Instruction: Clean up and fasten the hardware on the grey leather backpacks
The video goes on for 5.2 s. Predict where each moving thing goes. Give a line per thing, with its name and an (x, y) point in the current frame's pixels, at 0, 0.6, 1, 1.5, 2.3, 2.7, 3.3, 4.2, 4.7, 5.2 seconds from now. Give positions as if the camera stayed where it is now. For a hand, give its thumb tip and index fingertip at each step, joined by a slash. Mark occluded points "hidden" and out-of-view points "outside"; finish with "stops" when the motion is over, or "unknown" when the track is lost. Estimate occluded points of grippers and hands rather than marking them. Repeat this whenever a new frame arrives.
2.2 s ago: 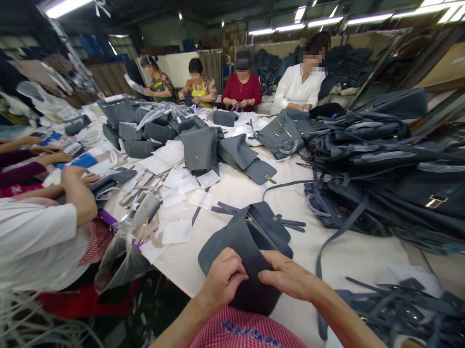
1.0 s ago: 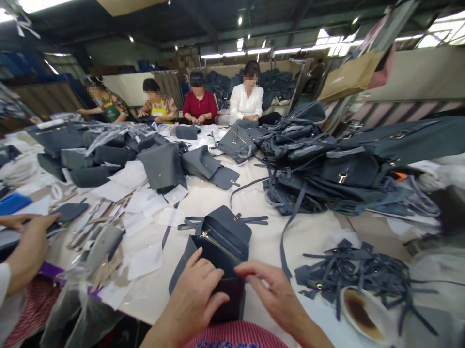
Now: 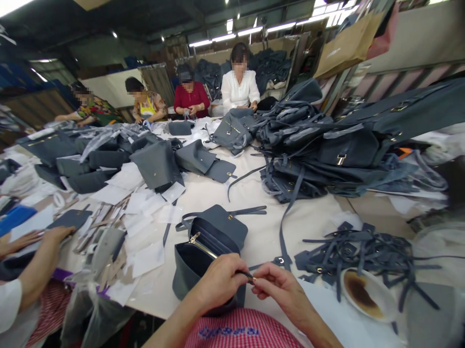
left hand: (245, 277)/(250, 286) (242, 272)/(242, 280) (242, 271)/(242, 277) (241, 276)/(244, 283) (241, 275)/(244, 282) (241, 281)/(244, 287) (240, 274)/(244, 282) (239, 274)/(243, 285) (240, 270)/(240, 280) (239, 272)/(240, 279)
right hand: (253, 279)/(254, 282) (258, 274)/(257, 283) (257, 269)/(252, 265) (252, 273)/(250, 279) (259, 275)/(251, 269) (252, 273)/(256, 284) (255, 268)/(252, 274) (248, 268)/(247, 273) (251, 269)/(249, 270) (251, 269)/(250, 279)

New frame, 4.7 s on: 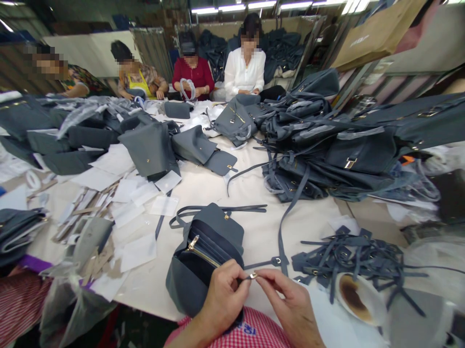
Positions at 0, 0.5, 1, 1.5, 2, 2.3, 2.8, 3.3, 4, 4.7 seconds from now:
grey leather backpack with gold zipper: (206, 259) (205, 259) (205, 259) (203, 262) (198, 265) (197, 264) (198, 261) (200, 259) (203, 258) (206, 256)
left hand: (244, 279)/(245, 291) (242, 280)/(244, 288) (244, 273)/(243, 282) (243, 273)/(240, 283) (238, 276)/(235, 283) (240, 271)/(237, 280) (243, 271)/(237, 282) (241, 270)/(236, 280) (233, 263)/(231, 267) (241, 263)/(232, 267)
right hand: (258, 281)/(254, 280) (256, 279)/(254, 289) (267, 301)/(270, 311) (261, 276)/(255, 268) (250, 276)/(245, 280) (247, 277)/(243, 289) (245, 264)/(241, 273) (242, 273)/(238, 273) (239, 265)/(235, 273) (236, 268)/(234, 284)

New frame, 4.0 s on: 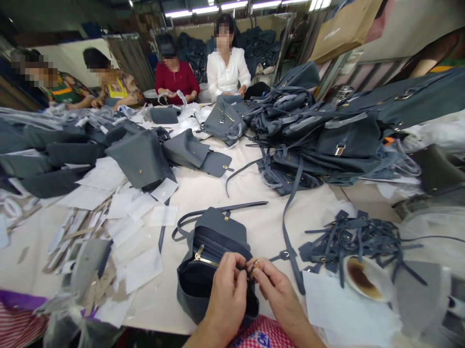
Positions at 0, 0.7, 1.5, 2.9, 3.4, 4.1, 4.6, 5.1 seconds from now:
left hand: (247, 267)/(245, 271) (256, 266)/(246, 271) (251, 266)/(246, 269) (256, 273)/(253, 290) (253, 271)/(254, 283) (253, 279)/(252, 290) (255, 284)/(246, 298) (254, 285)/(246, 296)
right hand: (253, 268)/(250, 277) (251, 271)/(251, 288) (252, 269)/(252, 285) (264, 266)/(256, 271) (278, 276)/(273, 279) (264, 270)/(261, 281) (266, 277)/(258, 279) (264, 275)/(264, 286)

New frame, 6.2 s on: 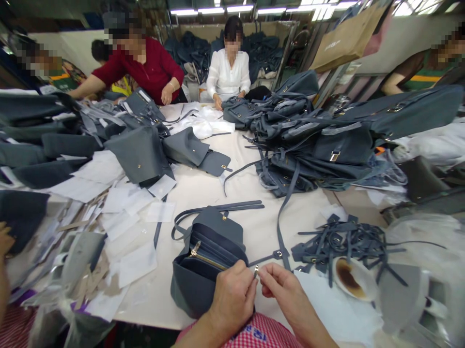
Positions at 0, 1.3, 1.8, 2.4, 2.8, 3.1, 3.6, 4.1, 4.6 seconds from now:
left hand: (251, 278)/(254, 290) (252, 280)/(249, 293) (249, 275)/(250, 289) (250, 276)/(242, 284) (251, 284)/(243, 288) (251, 285)/(243, 289) (252, 284)/(243, 290) (246, 267)/(245, 278) (248, 270)/(245, 283)
right hand: (258, 269)/(262, 283) (257, 270)/(262, 285) (261, 277)/(270, 293) (258, 274)/(249, 268) (257, 274)/(254, 281) (255, 274)/(257, 281) (257, 270)/(260, 280) (270, 278)/(270, 288) (253, 262)/(246, 263)

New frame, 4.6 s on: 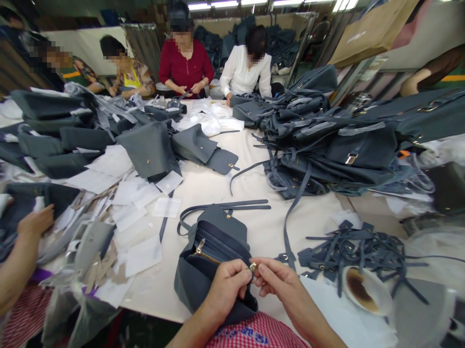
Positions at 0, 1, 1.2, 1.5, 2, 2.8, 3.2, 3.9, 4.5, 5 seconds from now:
grey leather backpack with gold zipper: (214, 263) (215, 262) (215, 261) (217, 263) (216, 264) (213, 266) (216, 273) (219, 262) (232, 266) (249, 276)
short grey leather strap with gold ring: (284, 258) (284, 258) (284, 258) (284, 258) (284, 258) (284, 258) (284, 258) (284, 258) (286, 253) (294, 231)
left hand: (252, 272)/(248, 285) (256, 284)/(254, 289) (257, 286)/(253, 293) (265, 305)/(262, 318) (259, 281)/(257, 286) (255, 301)/(262, 303) (162, 258)/(164, 254) (218, 224)/(216, 215) (221, 244)/(213, 250) (228, 248)/(220, 248)
right hand: (258, 264)/(250, 264) (257, 268)/(258, 280) (255, 268)/(257, 280) (259, 264)/(260, 272) (261, 268)/(258, 269) unknown

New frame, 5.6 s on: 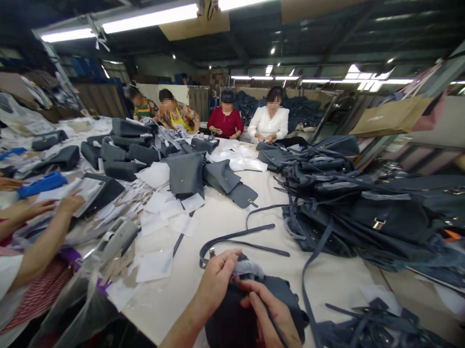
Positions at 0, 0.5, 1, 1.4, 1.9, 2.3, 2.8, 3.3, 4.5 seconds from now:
grey leather backpack with gold zipper: (251, 311) (247, 307) (262, 325) stops
short grey leather strap with gold ring: (251, 293) (252, 289) (244, 278) (242, 291) (244, 297) stops
left hand: (236, 257)/(240, 253) (245, 271)/(250, 285) (248, 291)/(243, 287) (247, 311)/(238, 310) (250, 318)/(239, 315) (252, 318)/(238, 316) (245, 321)/(237, 317) (241, 321)/(240, 325) (246, 323)/(253, 320)
right hand: (250, 294)/(240, 288) (249, 301)/(237, 286) (248, 292)/(248, 285) (247, 296)/(245, 278) (248, 299)/(244, 280) (247, 299)/(243, 279) (252, 313)/(244, 273) (251, 319)/(246, 275) (254, 315)/(249, 287)

